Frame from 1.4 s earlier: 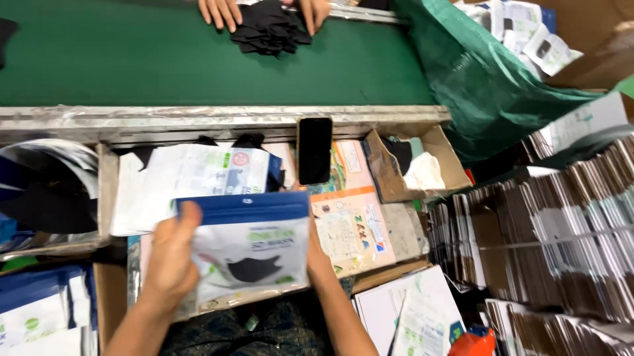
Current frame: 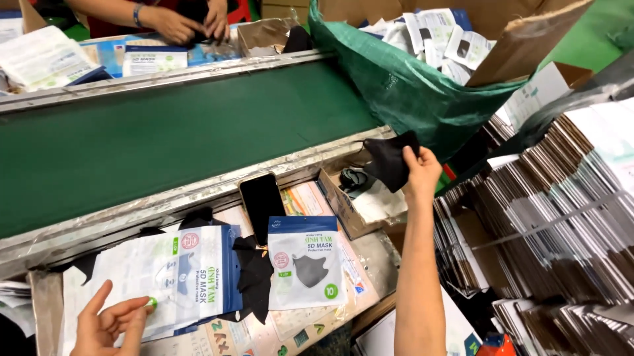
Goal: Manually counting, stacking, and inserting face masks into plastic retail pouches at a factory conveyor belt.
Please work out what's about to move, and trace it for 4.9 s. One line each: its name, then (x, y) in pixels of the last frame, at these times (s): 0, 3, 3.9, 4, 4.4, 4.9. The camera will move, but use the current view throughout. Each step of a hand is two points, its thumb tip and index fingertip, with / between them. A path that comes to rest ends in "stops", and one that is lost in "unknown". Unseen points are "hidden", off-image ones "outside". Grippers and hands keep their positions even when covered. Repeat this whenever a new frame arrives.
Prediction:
single black face mask: (388, 160) (366, 192) stops
stack of black face masks: hidden (19, 168) (306, 308) (263, 324) (250, 354) outside
left hand: (140, 313)/(108, 288) (34, 177)/(15, 156) outside/(242, 318) outside/(250, 337) outside/(224, 341) outside
right hand: (402, 151)/(405, 150) outside/(133, 224) (318, 319)/(322, 291) (290, 334)/(299, 302) outside/(265, 321) outside/(267, 300)

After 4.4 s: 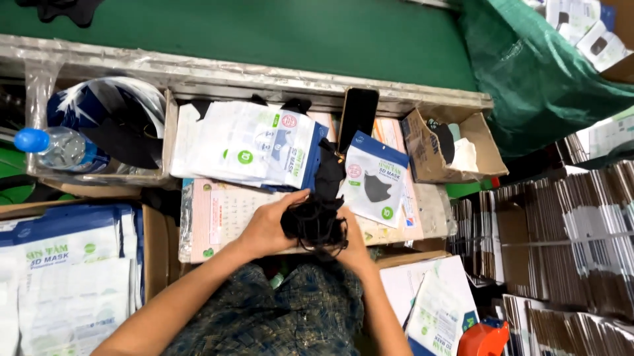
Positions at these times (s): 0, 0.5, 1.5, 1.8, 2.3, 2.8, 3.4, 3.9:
stack of black face masks: (315, 220) (325, 255) (329, 159) (329, 173) hidden hidden hidden hidden
white and blue mask pouch: (269, 146) (269, 146) (257, 161) (298, 154) (320, 199) (328, 213) (373, 184) (370, 180)
pile of black face masks: (59, 9) (59, 9) (59, 9) (59, 9) (59, 9) (59, 9) (59, 9) (198, 9)
left hand: (305, 239)/(308, 195) (305, 251)/(335, 239) (298, 155)/(296, 156) (310, 168)/(315, 109) (346, 198)/(347, 177) (363, 199)/(360, 191) (307, 86)/(299, 48) (203, 34)/(199, 16)
right hand: (323, 241)/(328, 204) (315, 235)/(336, 189) (318, 167)/(326, 156) (331, 170)/(337, 150) (355, 205)/(354, 192) (370, 206)/(374, 206) (406, 167)/(412, 158) (362, 161)/(370, 143)

